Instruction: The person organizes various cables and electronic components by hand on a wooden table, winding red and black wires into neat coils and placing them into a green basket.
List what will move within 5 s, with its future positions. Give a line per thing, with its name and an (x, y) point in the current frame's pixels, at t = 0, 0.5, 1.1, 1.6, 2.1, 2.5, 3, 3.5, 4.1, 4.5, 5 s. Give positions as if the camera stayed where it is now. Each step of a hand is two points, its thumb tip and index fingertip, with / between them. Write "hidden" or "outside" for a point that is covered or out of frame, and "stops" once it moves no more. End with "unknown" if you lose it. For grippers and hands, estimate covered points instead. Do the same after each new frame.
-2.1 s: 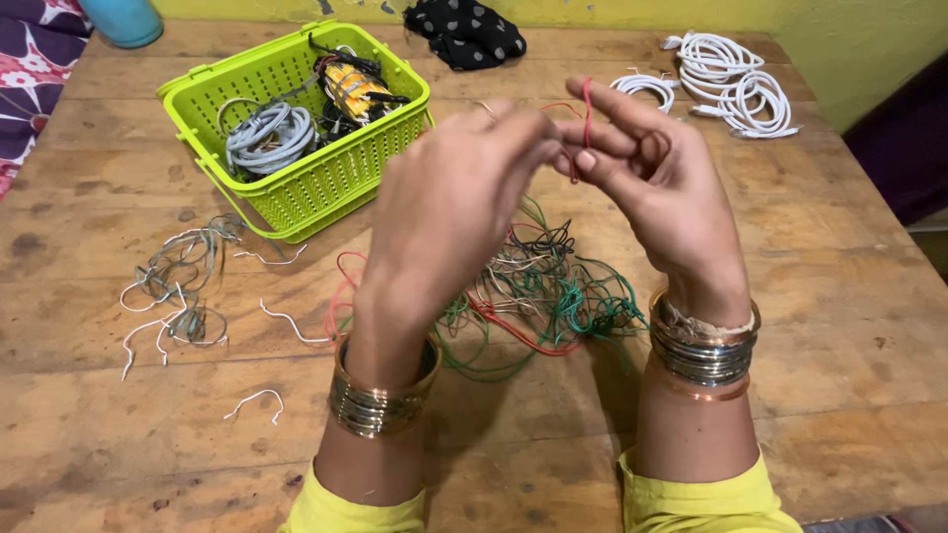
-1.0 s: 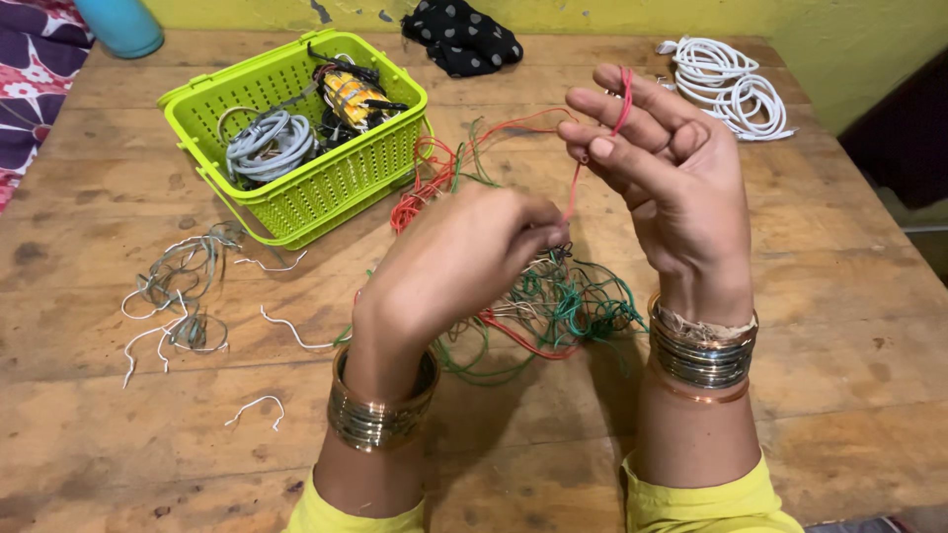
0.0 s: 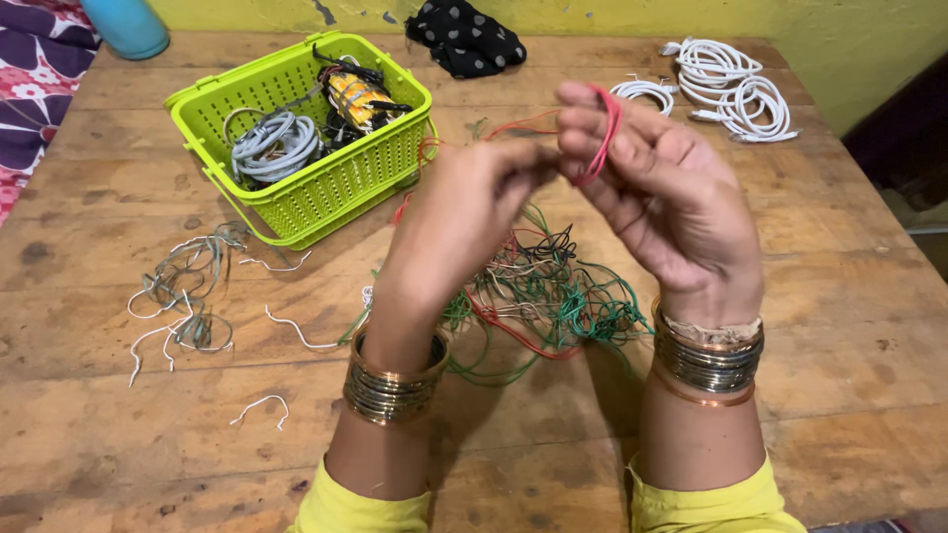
red wire: (604, 133) (613, 122) (586, 153) (644, 92) (557, 183) (630, 109) (573, 148) (608, 122) (564, 168) (594, 167) (615, 135)
left hand: (545, 170)/(551, 155) (550, 178)/(553, 176) (520, 88)/(535, 111) (578, 202)/(572, 205) (541, 128)/(524, 130) (564, 151)/(546, 173) (554, 168)/(548, 168) (543, 174)/(556, 170) (546, 128)/(551, 120) (537, 131)/(550, 116) (556, 159)/(568, 149)
right hand: (617, 142)/(579, 96) (620, 133)/(608, 77) (614, 180)/(556, 134) (637, 128)/(648, 41) (579, 207)/(541, 147) (673, 116)/(611, 64) (593, 157)/(553, 131) (614, 136)/(587, 85) (575, 179)/(536, 141) (620, 169)/(559, 136) (641, 155)/(592, 102)

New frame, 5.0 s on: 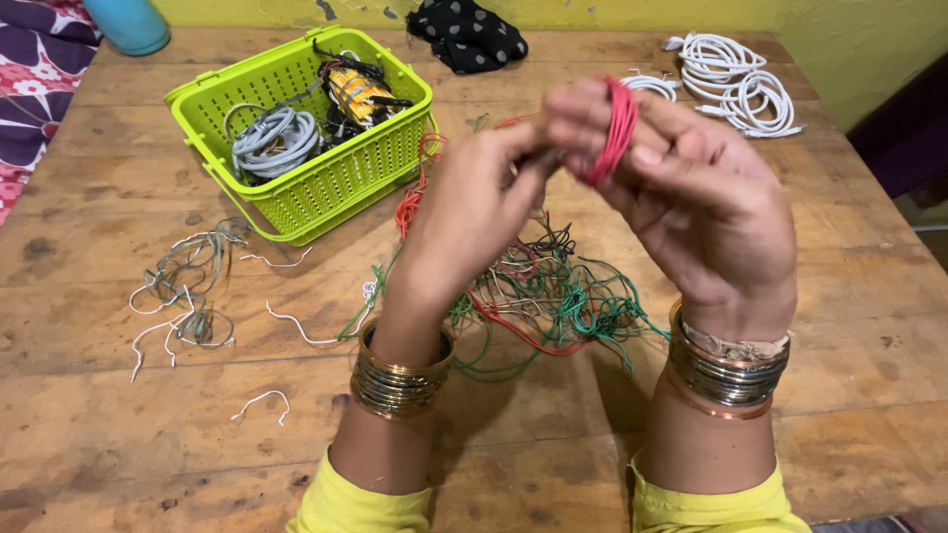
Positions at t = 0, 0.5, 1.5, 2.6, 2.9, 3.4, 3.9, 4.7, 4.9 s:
red wire: (615, 130) (614, 122) (638, 106) (624, 100) (612, 102) (577, 159) (579, 149) (577, 141) (579, 148)
left hand: (556, 155)/(568, 145) (585, 165)/(585, 168) (591, 192)/(589, 191) (572, 168)/(552, 164) (586, 166)/(569, 151) (574, 193)/(592, 106) (560, 133)/(563, 111) (553, 98)/(563, 131) (566, 102)/(565, 139)
right hand: (640, 149)/(591, 97) (623, 133)/(596, 101) (622, 135)/(618, 76) (616, 125)/(606, 65) (607, 134)/(591, 77) (591, 174)/(550, 139) (605, 138)/(578, 123) (628, 151)/(584, 106) (601, 144)/(574, 112)

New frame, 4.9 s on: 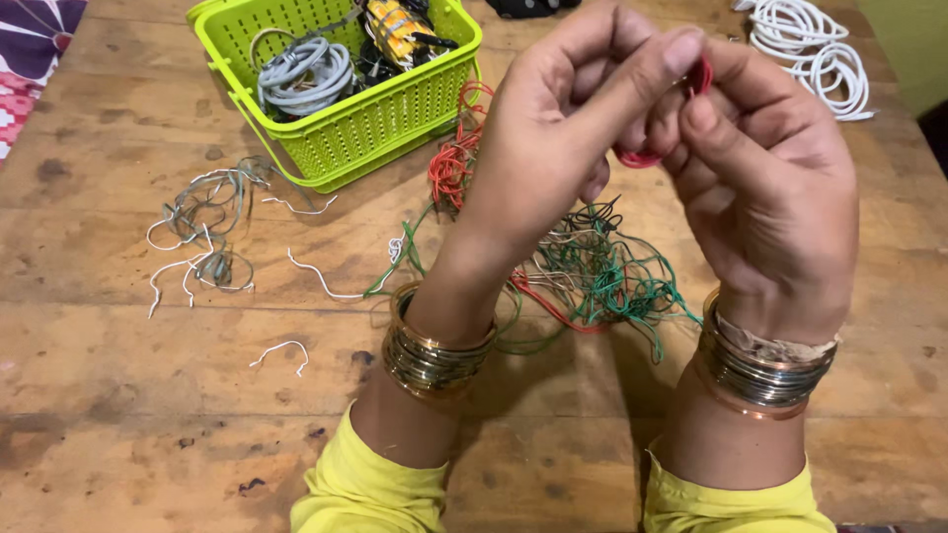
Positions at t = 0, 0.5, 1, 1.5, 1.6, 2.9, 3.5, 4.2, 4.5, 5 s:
red wire: (674, 104) (696, 94) (738, 84) (743, 59) (750, 46) (477, 209) (383, 266) (399, 260) (402, 259) (415, 244)
tangled gray-green ribbon: (213, 221) (213, 221) (213, 221) (213, 221) (213, 221) hidden (179, 205) outside (142, 402) (144, 419)
left hand: (674, 44)/(657, 91) (685, 34)/(705, 96) (711, 57)/(737, 94) (696, 59)/(717, 75) (698, 57)/(693, 37) (264, 174)/(263, 167) (228, 232)/(210, 213) (66, 135)/(113, 142) (169, 241)/(170, 228) (238, 188)/(234, 181)
right hand: (702, 100)/(670, 60) (723, 97)/(691, 85) (788, 91)/(746, 142) (804, 76)/(758, 120) (797, 76)/(753, 99) (488, 202)/(470, 200) (390, 260)/(382, 262) (399, 248)/(397, 257) (399, 248)/(399, 258) (423, 231)/(420, 241)

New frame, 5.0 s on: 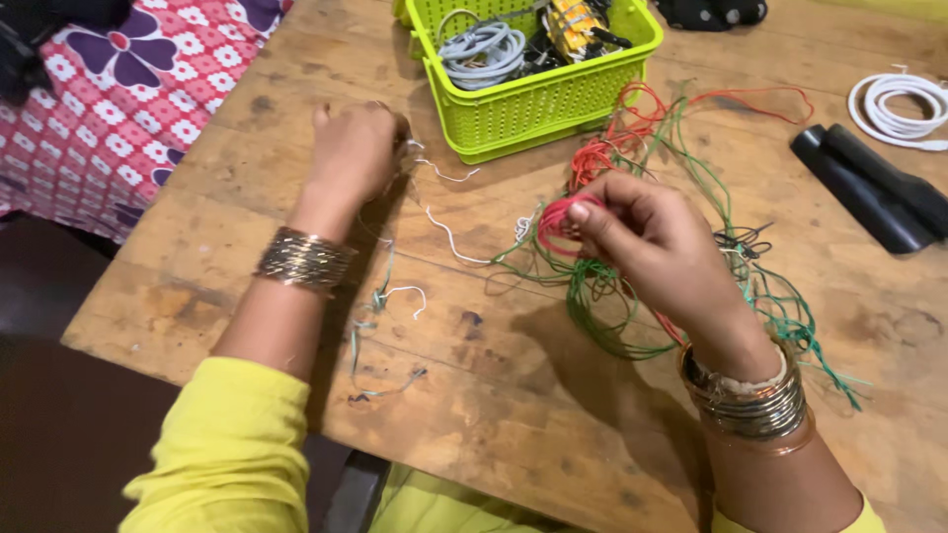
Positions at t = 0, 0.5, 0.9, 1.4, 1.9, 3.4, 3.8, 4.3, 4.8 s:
red wire: (567, 222) (751, 109) (882, 117) (848, 119) (811, 136) (834, 124) (888, 105) outside outside
short gray tie strip: hidden (687, 109) (855, 149) (816, 75) outside (629, 96) (832, 162) (871, 140) (872, 139)
left hand: (411, 147)/(408, 141) (676, 83)/(655, 90) (897, 82)/(872, 80) (791, 91)/(782, 111) outside/(736, 6) outside (612, 5)/outside (843, 115)/(831, 120) (862, 136)/(828, 137)
right hand: (580, 212)/(571, 221) (786, 115)/(746, 117) (893, 123)/(864, 135) (899, 122)/(837, 113) (827, 145)/(804, 142) (873, 127)/(846, 140) (880, 118)/(860, 123) (930, 99)/(917, 101) (922, 100)/(911, 101)

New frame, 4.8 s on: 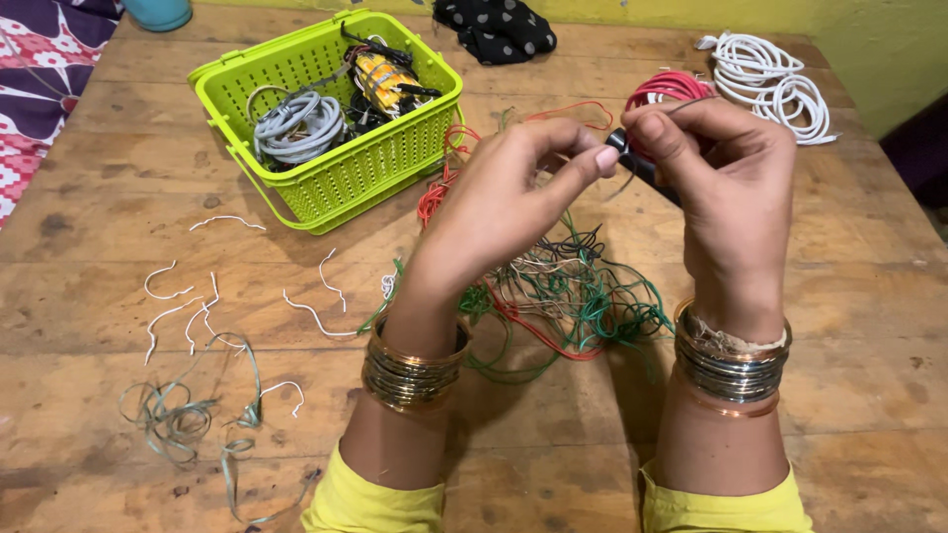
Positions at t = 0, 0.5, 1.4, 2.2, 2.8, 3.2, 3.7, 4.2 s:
red wire: (664, 98) (643, 102) (624, 122) (641, 110) (626, 120) (673, 86) (683, 81) (685, 83)
short gray tie strip: (628, 154) (621, 143) (585, 111) (594, 130) (584, 120) (607, 133) (611, 117) (599, 128)
left hand: (618, 155)/(601, 156) (609, 156)/(600, 148) (588, 116)/(597, 114) (584, 115)/(589, 118) (576, 112)/(584, 118) (594, 140)/(590, 149) (604, 145)/(587, 143) (598, 140)/(584, 140)
right hand: (648, 120)/(644, 120) (624, 127)/(618, 117) (605, 147)/(599, 130) (608, 142)/(610, 133) (596, 158)/(602, 141) (623, 128)/(630, 120) (636, 120)/(644, 109) (625, 119)/(642, 112)

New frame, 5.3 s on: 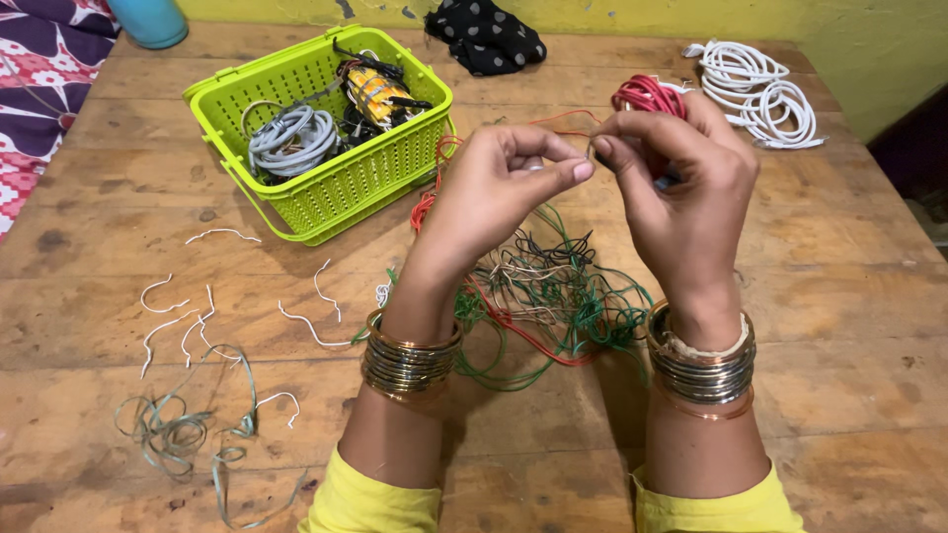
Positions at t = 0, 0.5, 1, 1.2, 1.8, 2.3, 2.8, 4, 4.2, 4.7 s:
red wire: (647, 101) (621, 107) (575, 126) (584, 114) (560, 123) (577, 117) (575, 133) (596, 128) (603, 122) (605, 120)
short gray tie strip: (591, 145) (575, 135) (568, 139) (550, 133) (555, 113) (574, 123) (563, 116) (600, 130) (609, 126) (602, 131)
left hand: (584, 162)/(579, 168) (559, 150)/(546, 151) (560, 142)/(548, 141) (542, 149)/(523, 157) (558, 142)/(545, 137) (567, 137)/(561, 130) (562, 105)/(543, 96) (593, 152)/(564, 146) (590, 155)/(581, 138) (598, 149)/(585, 139)
right hand: (604, 135)/(614, 134) (654, 118)/(642, 91) (593, 138)/(573, 117) (608, 128)/(589, 104) (570, 145)/(565, 109) (575, 134)/(588, 114) (576, 136)/(576, 122) (604, 125)/(597, 127) (613, 120)/(605, 121) (617, 120)/(613, 110)

